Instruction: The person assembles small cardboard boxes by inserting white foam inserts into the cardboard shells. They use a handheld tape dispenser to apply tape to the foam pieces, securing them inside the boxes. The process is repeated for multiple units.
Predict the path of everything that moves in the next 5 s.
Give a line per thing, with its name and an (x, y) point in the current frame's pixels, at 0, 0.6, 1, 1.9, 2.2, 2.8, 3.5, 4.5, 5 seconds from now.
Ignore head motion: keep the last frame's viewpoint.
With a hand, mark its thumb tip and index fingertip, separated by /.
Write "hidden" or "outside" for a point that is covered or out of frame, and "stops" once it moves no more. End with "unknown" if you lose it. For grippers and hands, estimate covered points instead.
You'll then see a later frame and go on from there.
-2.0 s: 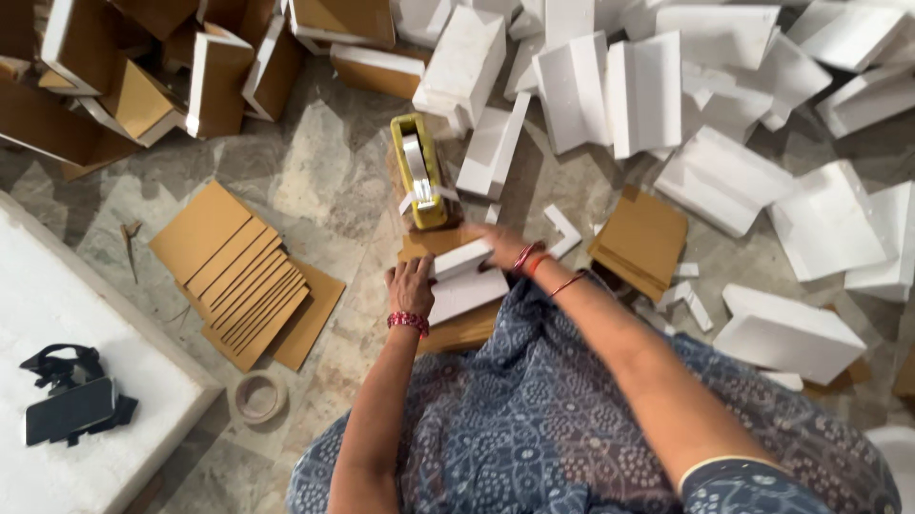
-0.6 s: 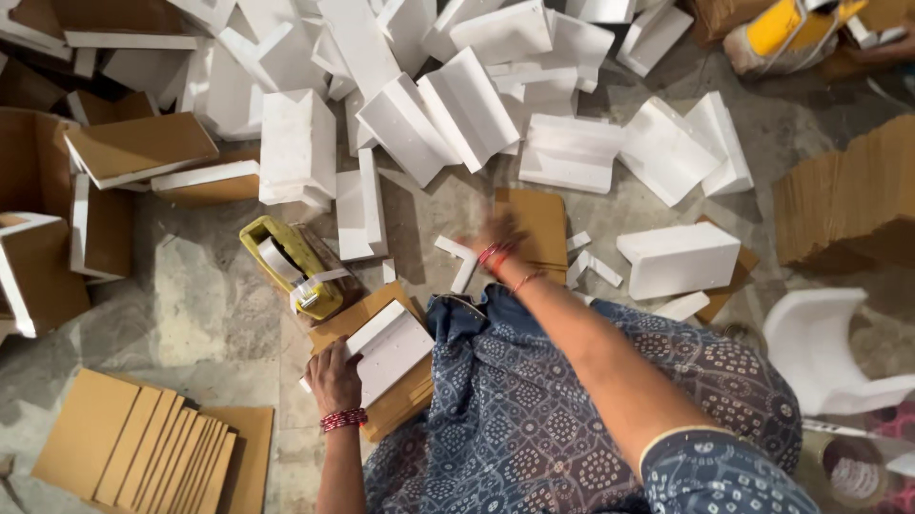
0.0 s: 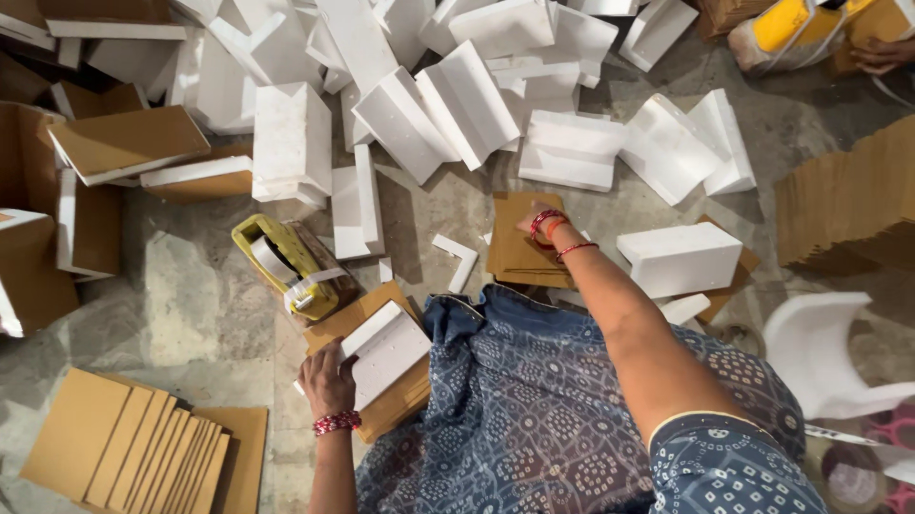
small folded brown cardboard sheet: (523, 233) (530, 231) (498, 253) (494, 254) (493, 253) (495, 306) (495, 311) (389, 375) (392, 368)
small stack of brown cardboard sheets: (528, 246) (534, 247) (516, 272) (520, 277) (519, 276) (533, 284) (531, 292) (497, 316) (497, 316)
left hand: (353, 356)/(342, 336) (354, 358)/(343, 338) (357, 358)/(346, 339) (357, 356)/(346, 337) (358, 354)/(346, 337) (359, 351)/(348, 334) (362, 351)/(351, 333) (368, 354)/(359, 337) (355, 373)/(351, 356)
right hand: (512, 232)/(548, 200) (506, 239)/(550, 199) (523, 270)/(506, 235) (483, 302)/(474, 245) (475, 292)/(482, 233) (495, 335)/(471, 282) (502, 322)/(479, 283) (402, 362)/(389, 347) (387, 343)/(367, 348)

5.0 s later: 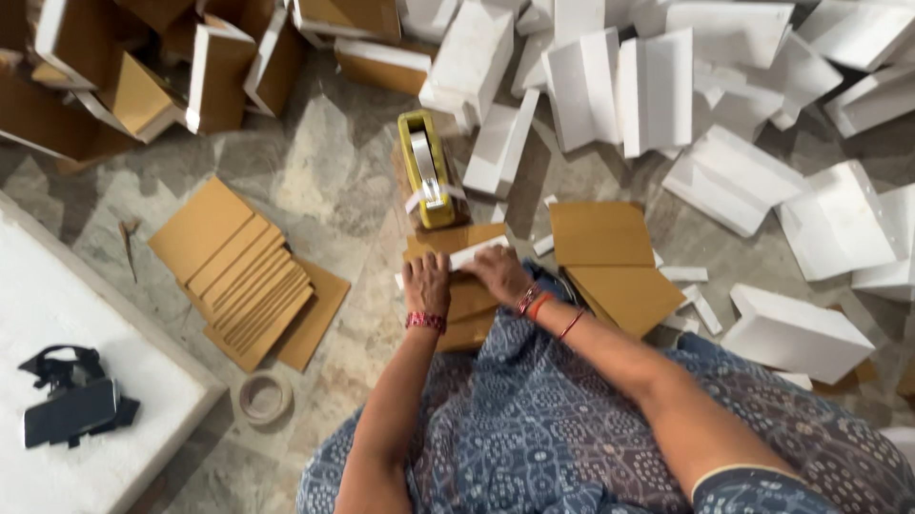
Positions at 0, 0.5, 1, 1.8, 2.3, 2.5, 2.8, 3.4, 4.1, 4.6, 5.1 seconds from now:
white L-shaped foam piece: (456, 261) (462, 258) (456, 256) (456, 261) (458, 261) (457, 259) (449, 257) (454, 261) (441, 257) (444, 250) (443, 247)
small folded brown cardboard sheet: (463, 294) (476, 288) (473, 284) (469, 290) (475, 289) (473, 288) (460, 288) (459, 290) (449, 287) (449, 285) (452, 279)
left hand: (436, 280)/(440, 263) (439, 269)/(442, 254) (437, 271)/(440, 252) (440, 267)/(440, 258) (442, 268)/(444, 261) (442, 269)/(444, 255) (435, 280)/(396, 234) (421, 278)/(409, 259) (439, 267)/(441, 246) (434, 261)/(439, 243) (440, 258)/(439, 239)
right hand: (475, 266)/(458, 261) (540, 341)/(536, 322) (552, 298)/(557, 287) (491, 276)/(510, 240) (516, 255)/(521, 206) (491, 262)/(479, 239) (490, 260)/(480, 239) (481, 266)/(484, 242) (432, 196)/(447, 207) (472, 268)/(471, 270) (465, 262)/(476, 255)

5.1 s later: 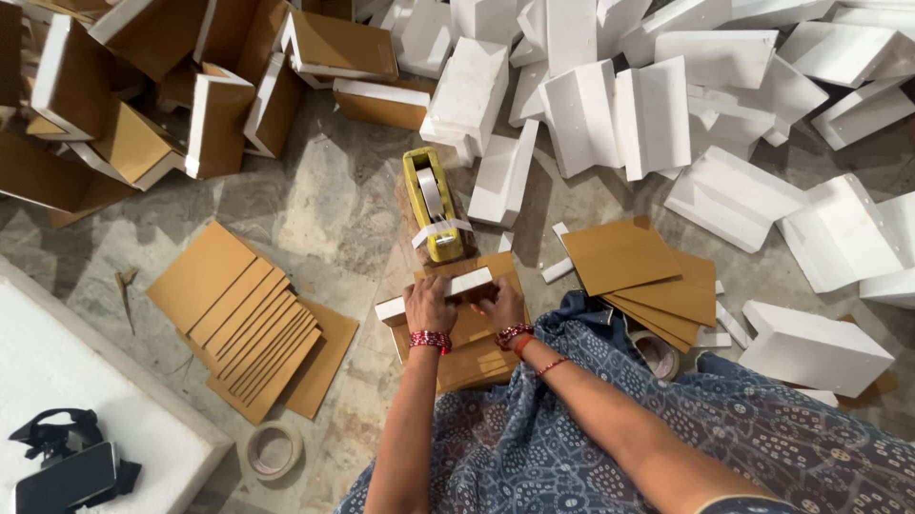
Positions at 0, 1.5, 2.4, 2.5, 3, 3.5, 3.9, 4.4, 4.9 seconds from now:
white L-shaped foam piece: (455, 286) (456, 294) (453, 292) (457, 293) (453, 302) (491, 272) (522, 265) (505, 272) (504, 270)
small folded brown cardboard sheet: (466, 317) (467, 325) (464, 325) (468, 326) (459, 335) (496, 305) (494, 309) (518, 297) (522, 295)
left hand: (453, 298)/(451, 278) (453, 307)/(452, 286) (455, 305)/(454, 288) (455, 306)/(453, 286) (426, 319)/(428, 299) (458, 297)/(446, 277) (469, 294)/(456, 274) stops
right hand: (477, 298)/(488, 291) (445, 255)/(454, 258) (480, 285)/(477, 261) (477, 279)/(472, 249) (475, 309)/(482, 280) (529, 217)/(518, 207) (447, 243)/(461, 250) (475, 314)/(476, 317) (477, 306)/(475, 302)

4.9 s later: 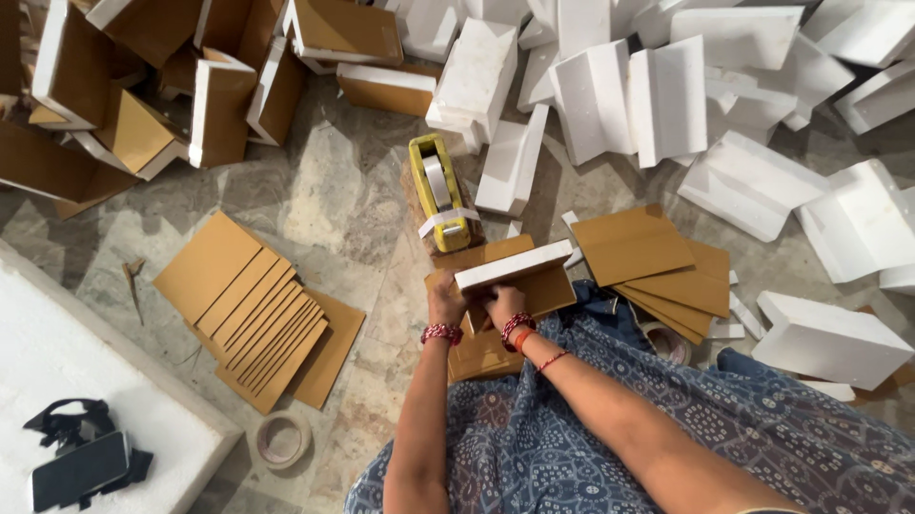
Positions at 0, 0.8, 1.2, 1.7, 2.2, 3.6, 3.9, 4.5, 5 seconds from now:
white L-shaped foam piece: (513, 266) (533, 273) (530, 269) (492, 286) (480, 239) (464, 285) (464, 286) (464, 296) (466, 288)
large folded brown cardboard sheet: hidden hidden hidden hidden (495, 282) (474, 316) (474, 318) (477, 325) (471, 318)
small folded brown cardboard sheet: (532, 291) (510, 315) (500, 313) (506, 317) hidden hidden hidden hidden hidden
left hand: (471, 290)/(467, 271) (485, 303)/(471, 288) (471, 296)/(456, 285) (467, 301)/(462, 289) (479, 278)/(458, 274) (458, 295)/(464, 274) (460, 298)/(464, 275) stops
right hand: (486, 301)/(483, 297) (453, 244)/(458, 253) (469, 266)/(481, 264) (478, 290)/(480, 266) (512, 266)/(534, 245) (488, 308)/(503, 293) (489, 292)/(502, 282) (459, 237)/(458, 247) (484, 275)/(492, 268)

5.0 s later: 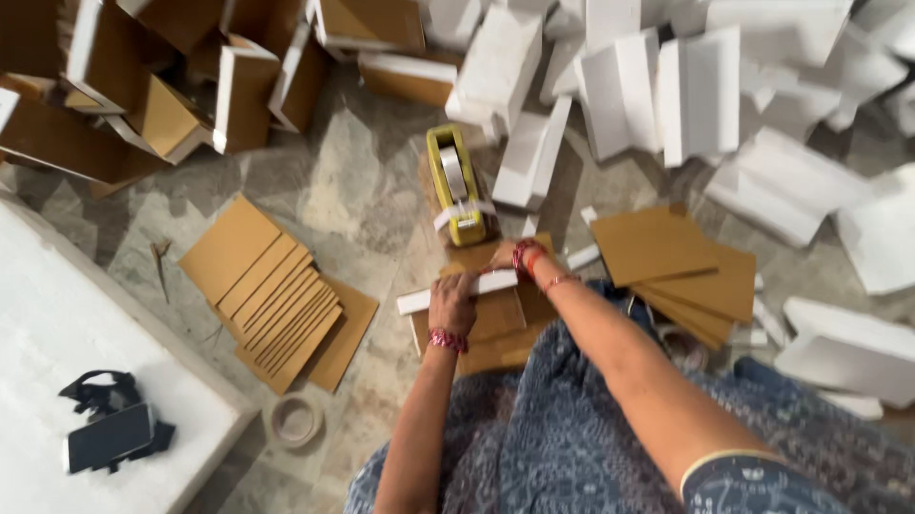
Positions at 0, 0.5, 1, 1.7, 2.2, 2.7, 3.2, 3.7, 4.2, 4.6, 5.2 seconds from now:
white L-shaped foam piece: (479, 286) (484, 286) (469, 295) (524, 268) (534, 265) (536, 269) (535, 271) (515, 277) (545, 271) (545, 266) (531, 302)
large folded brown cardboard sheet: (483, 316) (493, 320) (476, 330) (525, 306) (539, 294) (544, 297) (550, 299) (523, 311) (514, 315) (511, 307) (541, 342)
left hand: (472, 302)/(478, 280) (482, 305)/(486, 285) (435, 320)/(422, 298) (493, 295)/(480, 276) (489, 291)/(481, 271) (492, 292)/(482, 273) (489, 297)/(485, 277) (498, 296)/(483, 285) (489, 294)/(478, 282) (480, 293)/(480, 271) (500, 356)/(501, 327)
right hand: (498, 273)/(507, 266) (505, 277)/(503, 248) (509, 306)/(511, 277) (468, 227)/(476, 229) (498, 319)/(501, 321) (499, 312)/(501, 314) (500, 301)/(497, 306) (489, 249)/(488, 249) (474, 266)/(486, 268) (495, 262)/(500, 262) (559, 316)/(545, 311)

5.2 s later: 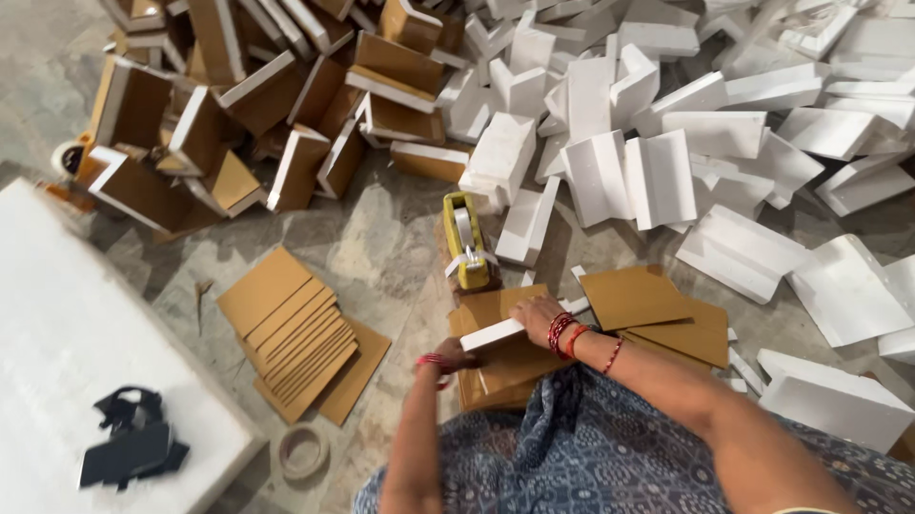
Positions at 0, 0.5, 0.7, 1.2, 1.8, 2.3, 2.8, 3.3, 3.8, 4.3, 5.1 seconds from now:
white L-shaped foam piece: (512, 327) (405, 99) stops
large folded brown cardboard sheet: (518, 357) (421, 94) stops
white L-shaped foam piece: (526, 223) (526, 223) (526, 223) (531, 215) (514, 303) (469, 346) (476, 332) (472, 325) (473, 327) (473, 307) (466, 305)
large folded brown cardboard sheet: hidden (509, 317) (509, 317) (492, 307) (467, 334) (469, 297) (463, 288) (477, 281) (477, 280) (470, 285) (461, 283)
small folded brown cardboard sheet: (635, 297) (635, 297) (635, 297) (635, 297) (635, 297) (635, 297) (635, 297) (603, 286) (613, 295) (469, 356) (481, 335)
left hand: (479, 362)/(482, 339) (471, 348)/(458, 325) (471, 337)/(456, 305) (486, 325)/(479, 273) (445, 308)/(429, 289) (447, 297)/(448, 285) (447, 318)/(455, 291) (451, 312)/(455, 288) (451, 312)/(455, 287) (457, 307)/(457, 293) (441, 317)/(448, 291)

